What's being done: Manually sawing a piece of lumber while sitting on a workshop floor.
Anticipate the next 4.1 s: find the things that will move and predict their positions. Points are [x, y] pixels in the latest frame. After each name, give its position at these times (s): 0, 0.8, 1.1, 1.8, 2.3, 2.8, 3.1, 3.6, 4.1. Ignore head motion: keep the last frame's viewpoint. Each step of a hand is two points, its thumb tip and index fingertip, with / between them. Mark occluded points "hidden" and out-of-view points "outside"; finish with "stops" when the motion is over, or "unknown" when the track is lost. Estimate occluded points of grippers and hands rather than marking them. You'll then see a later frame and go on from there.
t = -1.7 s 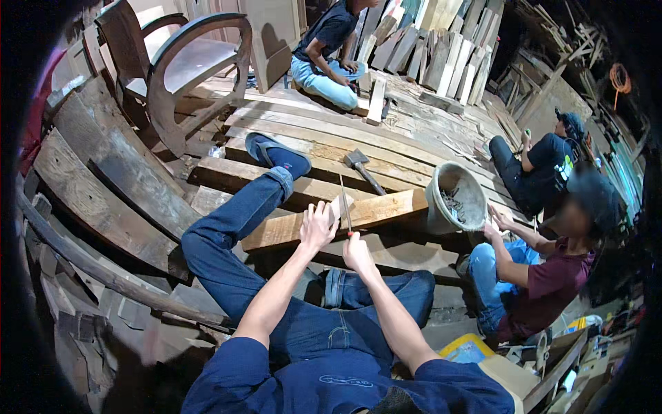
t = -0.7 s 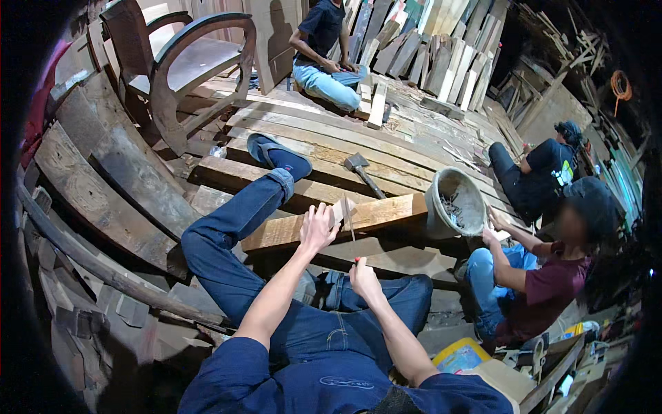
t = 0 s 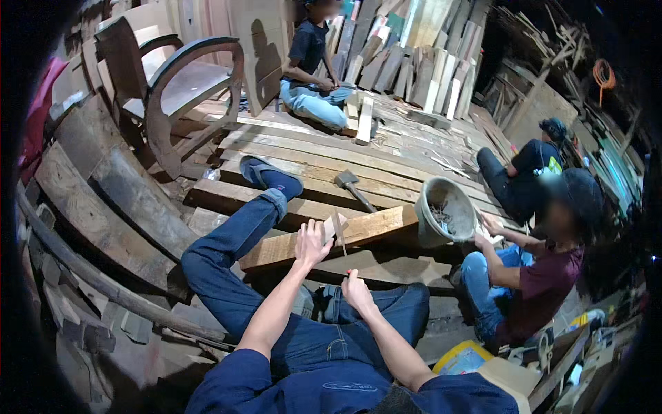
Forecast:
left hand: [331, 240]/[321, 227] [320, 235]/[308, 220] [320, 234]/[308, 217] [331, 243]/[320, 230] stops
right hand: [343, 280]/[351, 276] [331, 272]/[334, 268] [335, 271]/[334, 271] [338, 284]/[343, 279] stops

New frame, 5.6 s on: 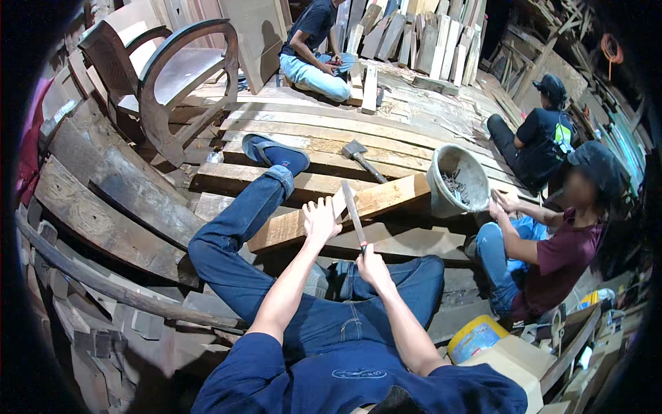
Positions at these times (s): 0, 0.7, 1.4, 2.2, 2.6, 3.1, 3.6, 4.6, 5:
metal file with red and black handle: [356, 219] [354, 199] [355, 188] [355, 224] [380, 224] stops
left hand: [336, 227]/[328, 200] [341, 227]/[332, 199] [338, 226]/[333, 198] [333, 225]/[327, 197] [349, 219]/[330, 195] [344, 208]/[350, 189] [343, 200]/[338, 180] [341, 209]/[344, 192] [346, 203]/[339, 191]
right hand: [359, 257]/[366, 249] [356, 233]/[362, 224] [352, 218]/[355, 213] [358, 261]/[359, 255] [381, 258]/[380, 265] stops

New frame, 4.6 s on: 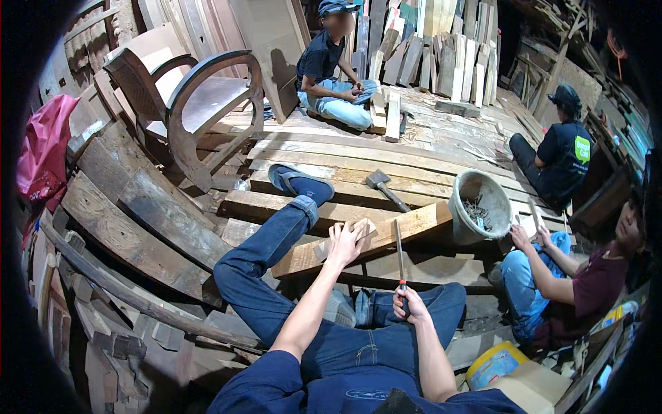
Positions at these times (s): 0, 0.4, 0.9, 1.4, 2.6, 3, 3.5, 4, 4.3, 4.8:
left hand: [362, 239]/[364, 222] [366, 234]/[359, 222] [367, 231]/[357, 224] [367, 230]/[358, 227] [348, 224]/[337, 228] [337, 221]/[331, 224] [343, 223]/[336, 221] [357, 245]/[346, 228] [358, 246]/[347, 232] [363, 243]/[347, 226]

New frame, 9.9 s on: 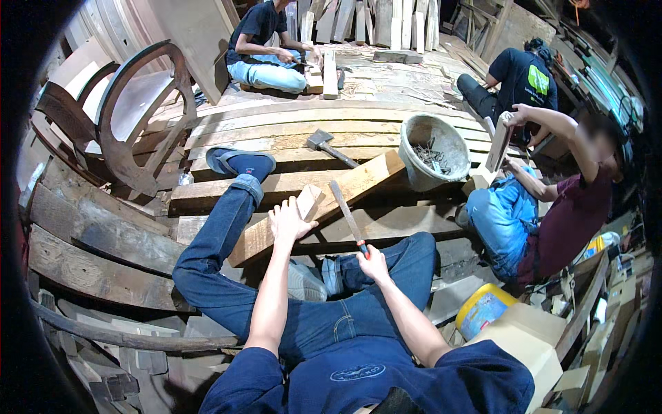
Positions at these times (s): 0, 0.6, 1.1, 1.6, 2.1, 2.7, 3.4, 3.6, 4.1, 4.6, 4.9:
metal file with red and black handle: [350, 217] [350, 218] [345, 214] [336, 220] [326, 200] [337, 223] [325, 197] [324, 198] [324, 194] [323, 192] [329, 209]
right hand: [358, 253]/[366, 253] [358, 254]/[366, 252] [355, 252]/[359, 244] [349, 256]/[355, 249] [336, 234]/[343, 226] [347, 259]/[351, 250] [336, 231]/[340, 224] [335, 233]/[340, 228] [333, 231]/[339, 225] [333, 225]/[339, 219] [339, 245]/[345, 238]

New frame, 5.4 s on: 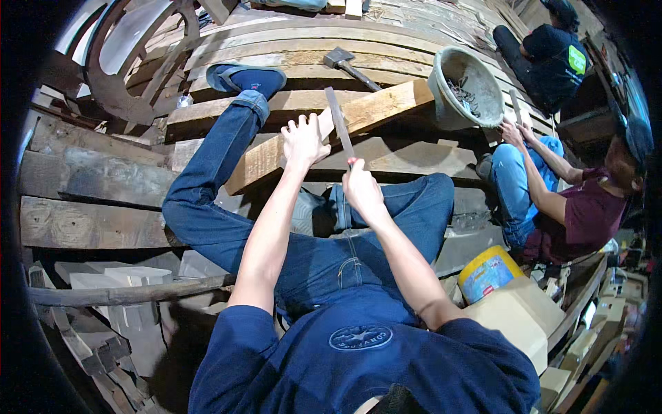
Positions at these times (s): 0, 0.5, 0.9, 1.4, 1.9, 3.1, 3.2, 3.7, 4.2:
metal file with red and black handle: [341, 130] [339, 130] [347, 142] [344, 132] [344, 134] [345, 111] [352, 141] [353, 142] [347, 133]
right hand: [347, 172]/[355, 165] [348, 172]/[355, 165] [354, 181]/[361, 175] [351, 174]/[356, 167] [352, 177]/[358, 171] [350, 153]/[358, 149] [355, 181]/[362, 176] [354, 183]/[360, 179] [347, 171]/[352, 171]

